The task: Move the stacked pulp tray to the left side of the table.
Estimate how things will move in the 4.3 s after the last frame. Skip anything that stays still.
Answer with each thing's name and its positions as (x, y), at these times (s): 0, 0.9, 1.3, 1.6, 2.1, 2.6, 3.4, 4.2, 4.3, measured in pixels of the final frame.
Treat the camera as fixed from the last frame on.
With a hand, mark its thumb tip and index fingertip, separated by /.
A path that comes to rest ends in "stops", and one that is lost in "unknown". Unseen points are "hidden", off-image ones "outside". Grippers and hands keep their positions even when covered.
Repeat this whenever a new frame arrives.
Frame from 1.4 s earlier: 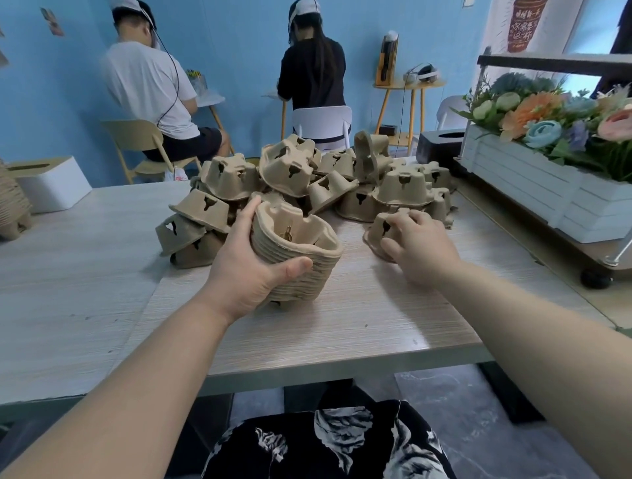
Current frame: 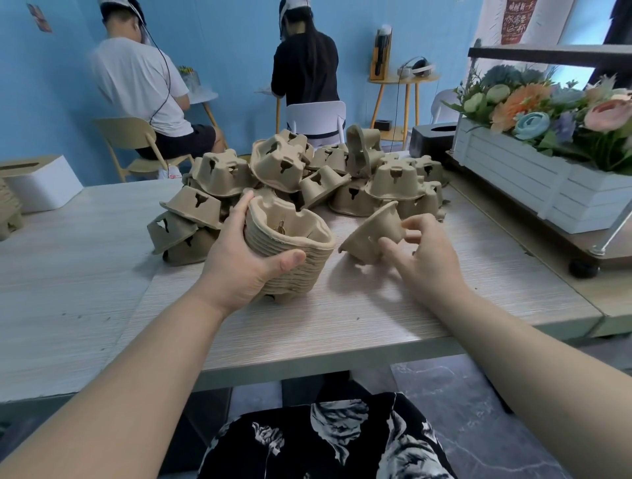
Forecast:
stack of nested pulp trays: (288, 248) (293, 250) (294, 250) (291, 253) (287, 245) (340, 218) (346, 216) (360, 227) (362, 230)
brown pulp cup tray: (374, 235) (366, 237) (333, 184) (306, 207) (290, 221) hidden hidden hidden hidden
brown pulp cup tray: (396, 181) (396, 181) (396, 181) (396, 181) (396, 181) (395, 177) (387, 180) (422, 218) (423, 225)
left hand: (308, 262)/(255, 190) (309, 259)/(276, 197) (304, 244)/(273, 196) (304, 246)/(265, 191) (306, 248)/(255, 183) (356, 217)/(314, 167) (362, 214)/(322, 165) (377, 228)/(335, 172) (379, 229)/(336, 173)
right hand: (378, 239)/(398, 223) (379, 248)/(386, 246) (361, 198)/(356, 200) (340, 233)/(327, 222) (329, 254)/(309, 236) (389, 198)/(403, 151) (384, 193)/(397, 149) (423, 233)/(427, 214) (431, 229)/(431, 218)

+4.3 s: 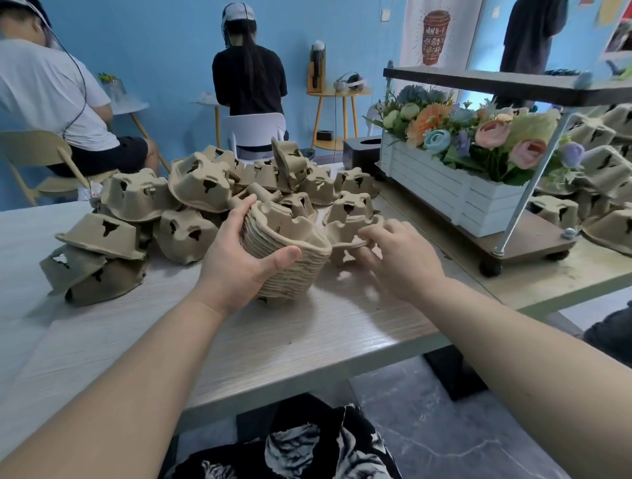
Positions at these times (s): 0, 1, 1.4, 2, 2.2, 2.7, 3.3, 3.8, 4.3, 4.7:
stack of nested pulp trays: (286, 251) (289, 254) (289, 258) (296, 231) stops
brown pulp cup tray: (350, 240) (343, 197) (293, 220) hidden hidden hidden hidden hidden hidden hidden
brown pulp cup tray: (353, 207) (353, 207) (353, 207) (350, 210) (347, 212) (352, 212) (380, 224) (366, 228) (354, 183) (312, 189)
left hand: (300, 251)/(258, 193) (305, 256)/(258, 194) (304, 254)/(256, 192) (309, 231)/(267, 177) stops
right hand: (358, 243)/(359, 231) (373, 214)/(365, 203) (334, 241)/(322, 228) (351, 215)/(364, 182) (342, 211)/(354, 182) (352, 210)/(358, 184) (370, 236)/(397, 195) (370, 244)/(382, 236) (377, 188)/(380, 186) (337, 198)/(338, 197)

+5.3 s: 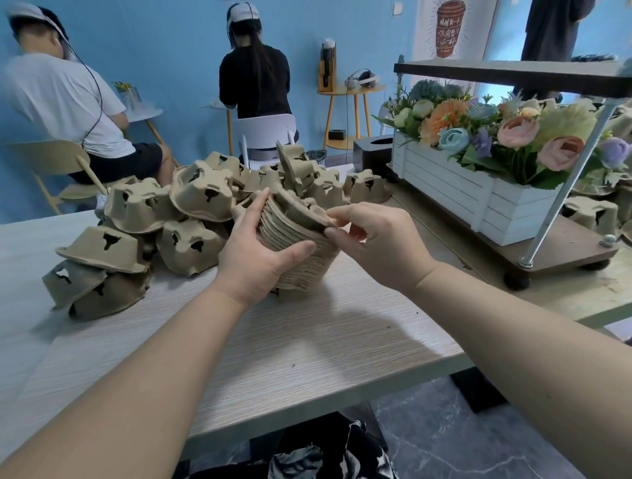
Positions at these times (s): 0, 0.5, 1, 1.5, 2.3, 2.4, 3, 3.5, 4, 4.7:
stack of nested pulp trays: (298, 247) (297, 233) (297, 226) (297, 225) (295, 226) (293, 227) (279, 212) (270, 206) (266, 211) (268, 205)
brown pulp cup tray: (366, 188) (366, 188) (356, 187) (360, 188) (365, 223) (363, 221) (365, 230) (289, 153) (288, 176) (270, 195)
left hand: (315, 243)/(270, 186) (312, 232)/(263, 181) (308, 225)/(263, 178) (307, 225)/(262, 177) (305, 223)/(261, 180) (302, 223)/(259, 180) (288, 233)/(251, 192) (275, 232)/(249, 191) (281, 231)/(248, 188) (269, 234)/(225, 202)
right hand: (330, 224)/(327, 214) (341, 221)/(340, 198) (348, 196)/(350, 178) (353, 200)/(353, 175) (364, 209)/(364, 207) (362, 212)/(362, 196) (351, 223)/(368, 212) (297, 151)/(310, 156) (311, 151)/(310, 203) (294, 193)/(301, 187)

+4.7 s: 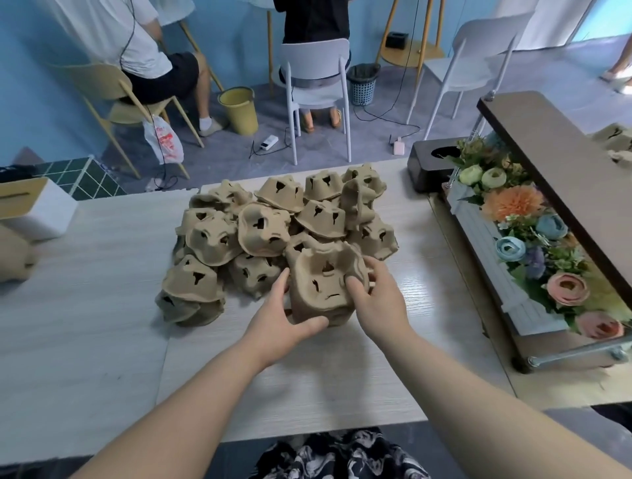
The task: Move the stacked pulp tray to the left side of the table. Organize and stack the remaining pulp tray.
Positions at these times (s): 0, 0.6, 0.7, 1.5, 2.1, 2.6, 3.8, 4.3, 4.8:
stack of nested pulp trays: (326, 283) (333, 286) (330, 286) (107, 268) outside outside outside stops
left hand: (326, 319)/(288, 264) (331, 300)/(302, 267) (325, 298)/(298, 266) (28, 286)/(15, 256) outside outside outside outside (28, 291)/(37, 249)
right hand: (349, 277)/(355, 260) (362, 279)/(359, 261) (358, 281)/(356, 261) (71, 275)/(90, 247) outside outside outside outside (70, 292)/(89, 259)

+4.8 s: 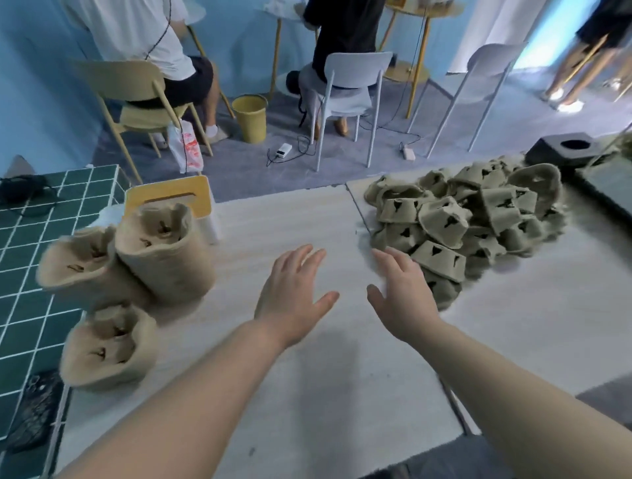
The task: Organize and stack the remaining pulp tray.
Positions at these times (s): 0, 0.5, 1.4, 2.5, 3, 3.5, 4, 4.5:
brown pulp cup tray: (438, 261) (455, 259) (462, 278) (547, 274) (571, 280) stops
brown pulp cup tray: hidden (433, 286) (434, 304) (471, 291) (444, 292) (444, 306) (456, 305) (460, 305)
brown pulp cup tray: (441, 292) (443, 308) (445, 329) (465, 331) (465, 331) (463, 319) (477, 306) (490, 313)
left hand: (336, 285)/(321, 241) (450, 299)/(420, 253) (447, 312)/(425, 272) (461, 276)/(452, 288) (449, 303)/(431, 302) (431, 311)/(430, 323) (454, 315)/(438, 305) (450, 310)/(438, 305)
right hand: (370, 284)/(376, 248) (453, 288)/(451, 248) (457, 304)/(452, 261) (551, 295)/(546, 270) (527, 308)/(521, 282) (502, 330)/(498, 301) (526, 311)/(529, 282) (555, 290)/(544, 278)

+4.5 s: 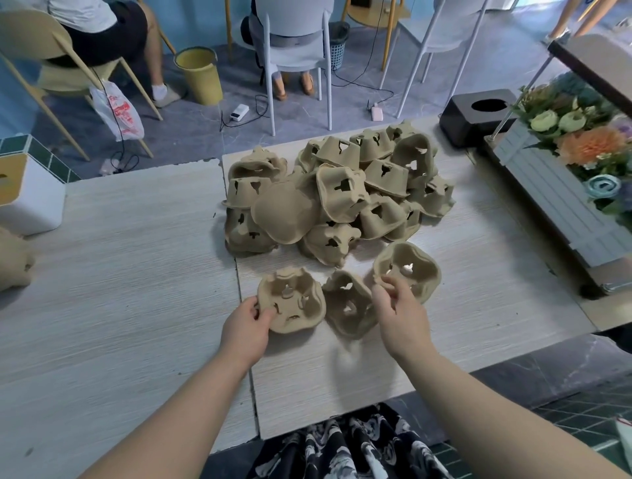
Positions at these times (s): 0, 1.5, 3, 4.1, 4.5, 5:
brown pulp cup tray: (408, 271) (398, 279) (341, 281) hidden hidden hidden
brown pulp cup tray: (291, 300) (338, 299) (330, 294) (289, 276) (278, 268) (341, 262)
brown pulp cup tray: (342, 192) (342, 192) (342, 192) (340, 191) (342, 197) (380, 227)
left hand: (273, 306)/(270, 299) (312, 301)/(307, 296) (298, 298)/(295, 282) (279, 274)/(278, 259) (268, 265)/(270, 250) (331, 262)/(332, 244)
right hand: (374, 288)/(376, 273) (425, 279)/(441, 264) (372, 278)/(376, 276) (322, 209)/(346, 167) (322, 212)/(346, 174) (406, 217)/(412, 210)

